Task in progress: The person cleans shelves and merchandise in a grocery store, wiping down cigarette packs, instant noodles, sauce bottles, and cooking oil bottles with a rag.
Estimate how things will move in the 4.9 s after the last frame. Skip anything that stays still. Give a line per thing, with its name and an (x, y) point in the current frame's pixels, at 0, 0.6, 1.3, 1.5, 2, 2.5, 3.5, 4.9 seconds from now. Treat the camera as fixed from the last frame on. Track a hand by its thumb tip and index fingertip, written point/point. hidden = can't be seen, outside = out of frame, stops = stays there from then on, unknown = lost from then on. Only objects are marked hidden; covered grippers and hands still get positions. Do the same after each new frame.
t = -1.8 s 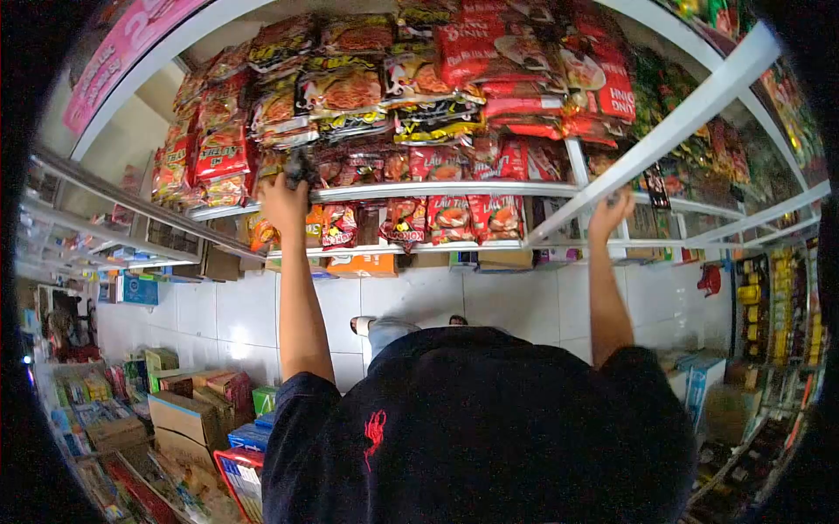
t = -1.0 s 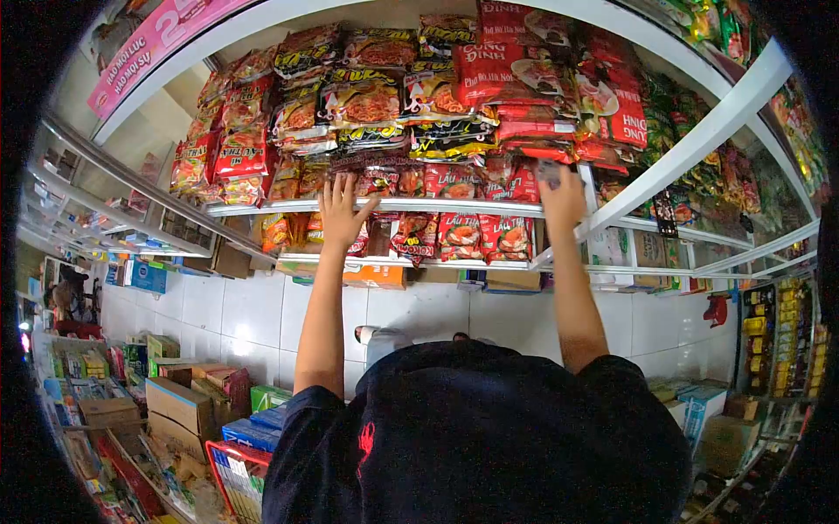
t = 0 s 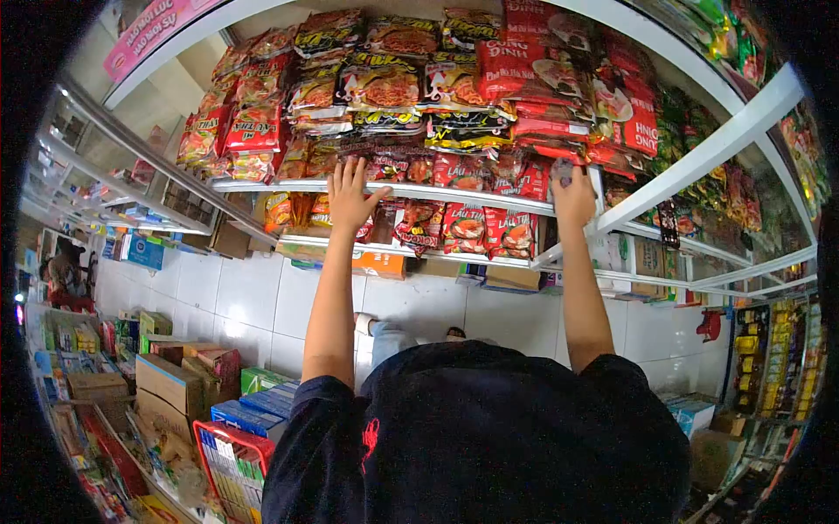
dark grey patterned rag: (564, 173) (351, 163) (288, 159) (148, 95) (95, 71) (127, 54) outside (116, 94)
left hand: (387, 189)/(361, 158) (318, 203)/(311, 184) (115, 95)/(106, 87) (122, 91)/(114, 82) (125, 91)/(116, 80) (120, 93)/(111, 82) (118, 95)/(113, 80) (96, 119)/(107, 93)
right hand: (552, 176)/(570, 173) (349, 170)/(357, 157) (282, 168)/(288, 149) (154, 109)/(144, 85) (104, 72)/(93, 70) (135, 64)/(115, 65) outside (114, 109)/(105, 108)

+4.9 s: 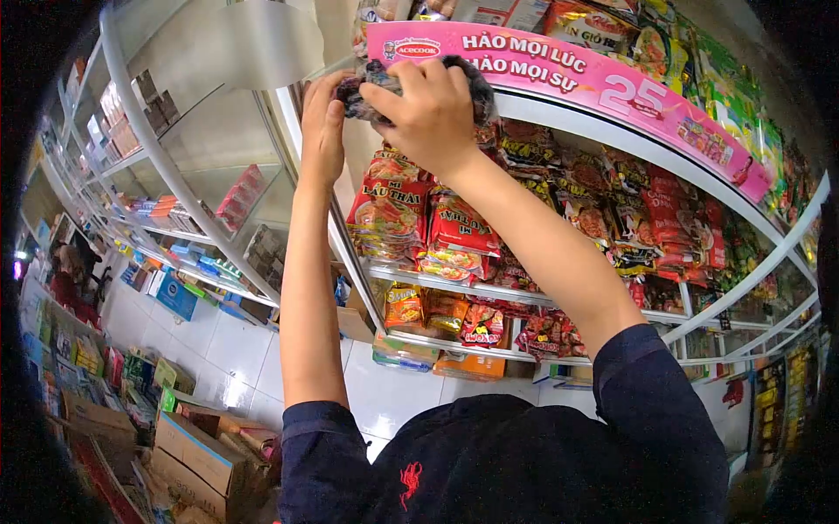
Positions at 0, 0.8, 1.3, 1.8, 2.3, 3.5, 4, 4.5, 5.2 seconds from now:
dark grey patterned rag: (409, 92) (740, 188) (770, 216) (775, 218) (783, 224) (539, 248) (491, 243) (718, 255) (774, 208)
left hand: (341, 99)/(350, 75) (352, 93)/(350, 74) (344, 90)/(343, 75) (339, 87)/(339, 76) (335, 87)/(337, 77) (537, 271)/(538, 233) (500, 250)/(497, 208) (720, 324)/(723, 255) (750, 451)/(758, 443)
right hand: (381, 111)/(376, 96) (731, 195)/(747, 187) (765, 198)/(770, 194) (773, 212)/(776, 207) (780, 221)/(785, 215) (650, 357)/(626, 346) outside (714, 258)/(727, 241) (771, 213)/(779, 208)

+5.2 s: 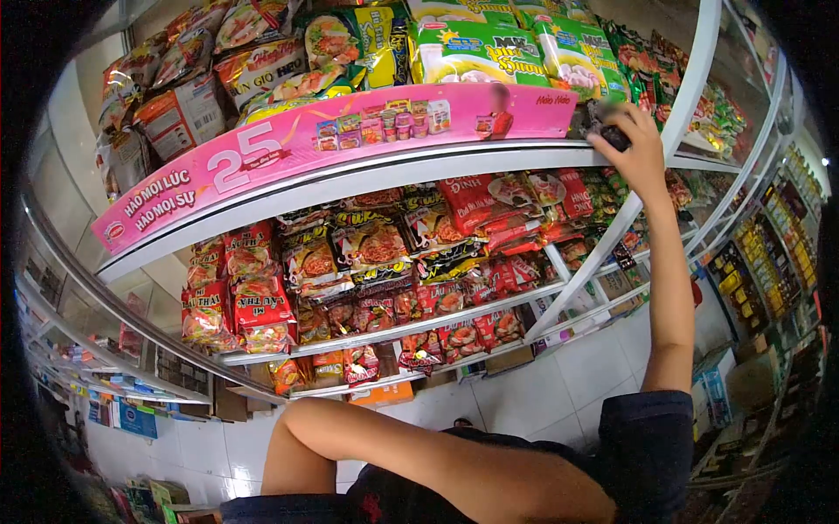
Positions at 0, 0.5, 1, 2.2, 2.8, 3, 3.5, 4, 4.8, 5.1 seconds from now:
dark grey patterned rag: (604, 126) (614, 125) (596, 119) (593, 130) (616, 129) (599, 132) (627, 131) (597, 129) (621, 131) (634, 136)
left hand: outside (272, 213)/(263, 185) (276, 209)/(263, 187) (269, 213)/(265, 188) (268, 217)/(263, 189) (267, 216)/(263, 188) (267, 218)/(263, 189) stops
right hand: (602, 135)/(615, 122) (610, 129)/(614, 114) (597, 127)/(602, 112) (590, 126)/(597, 111) (612, 129)/(621, 118) (604, 135)/(613, 123) (616, 131)/(629, 120) (603, 131)/(611, 117) (613, 130)/(624, 118) (620, 130)/(629, 120)

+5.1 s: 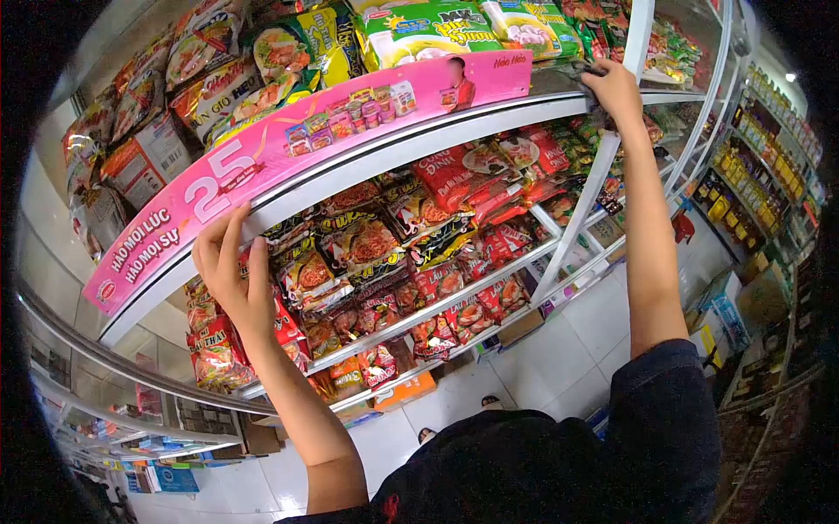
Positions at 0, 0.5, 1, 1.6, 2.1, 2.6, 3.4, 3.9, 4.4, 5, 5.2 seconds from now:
dark grey patterned rag: (594, 81) (585, 106) (575, 124) (401, 166) (417, 102) (495, 55) (277, 166) (169, 248) (88, 303) (74, 322) (97, 291)
left hand: (256, 241)/(244, 209) (258, 242)/(243, 207) (257, 237)/(245, 206) (254, 236)/(245, 207) (253, 239)/(243, 208) (253, 238)/(242, 210) (249, 246)/(237, 216) (115, 327)/(98, 327) (117, 335)/(102, 328) (87, 319)/(58, 316) (96, 297)/(92, 285)
right hand: (579, 78)/(586, 67) (571, 103)/(586, 98) (574, 113)/(589, 113) (409, 178)/(420, 154) (432, 119)/(426, 91) (481, 81)/(480, 60) (298, 178)/(270, 165) (191, 249)/(161, 247) (106, 313)/(91, 308) (105, 334)/(93, 301) (135, 266)/(126, 244)

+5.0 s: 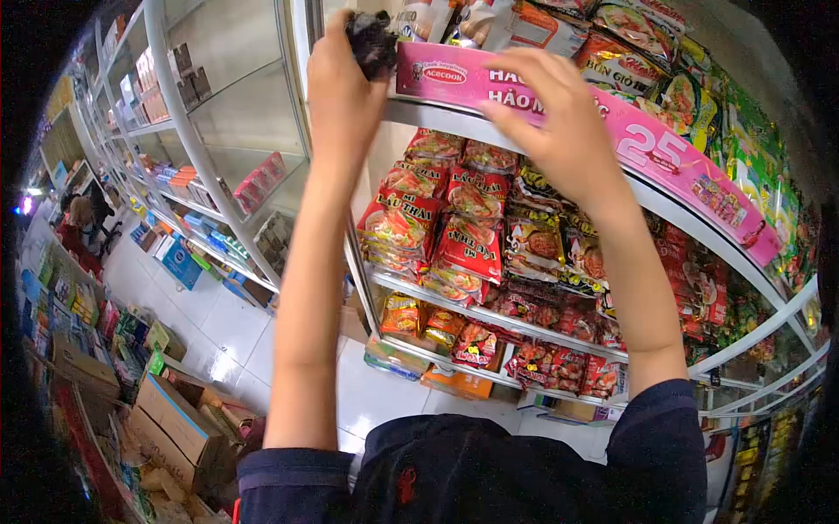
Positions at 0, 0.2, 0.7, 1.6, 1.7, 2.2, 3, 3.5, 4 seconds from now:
dark grey patterned rag: (371, 45) (388, 61) (382, 64) (368, 109) (388, 122) (437, 140) (335, 124) (364, 150) (534, 178)
left hand: (390, 62)/(362, 18) (383, 64)/(386, 52) (383, 67)/(378, 61) (374, 113)/(364, 80) (401, 137)/(389, 98) (444, 156)/(419, 115) (328, 91)/(316, 78) (321, 93)/(329, 93) (319, 97)/(319, 107)
right hand: (493, 103)/(502, 67) (562, 108)/(570, 85) (575, 111)/(580, 90) (579, 107)/(588, 94) (577, 107)/(586, 93) (578, 107)/(585, 95) (354, 116)/(352, 100) (350, 127)/(346, 122) (540, 167)/(543, 165)

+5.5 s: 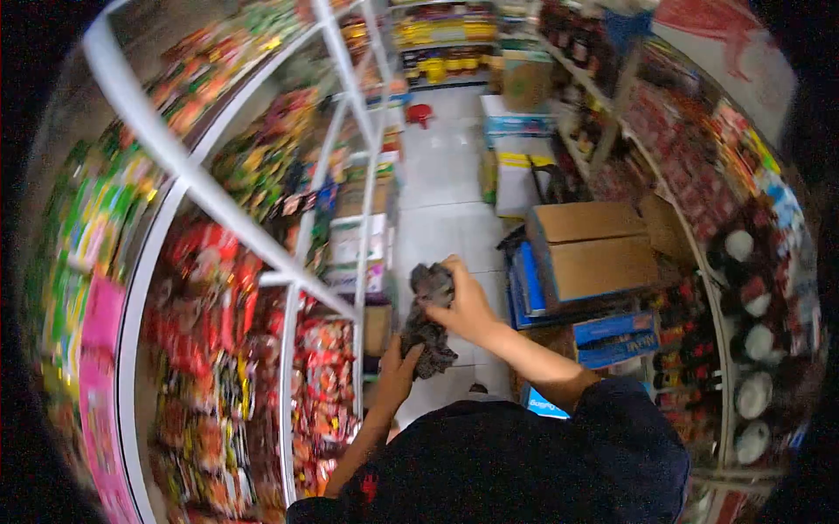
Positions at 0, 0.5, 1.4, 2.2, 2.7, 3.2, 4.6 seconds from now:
dark grey patterned rag: (429, 318) (546, 278) (478, 129) (423, 62) (448, 41) (488, 31) (504, 28)
left hand: (416, 344)/(414, 330) (511, 279)/(513, 266) (452, 116)/(450, 114) (417, 57)/(419, 56) (447, 39)/(451, 39) (482, 32)/(486, 33) (547, 6)/(548, 5)
right hand: (428, 311)/(438, 270) (568, 269)/(591, 264) (518, 127)/(525, 129) (431, 67)/(430, 60) (451, 41)/(451, 39) (487, 34)/(489, 32) (503, 27)/(506, 26)

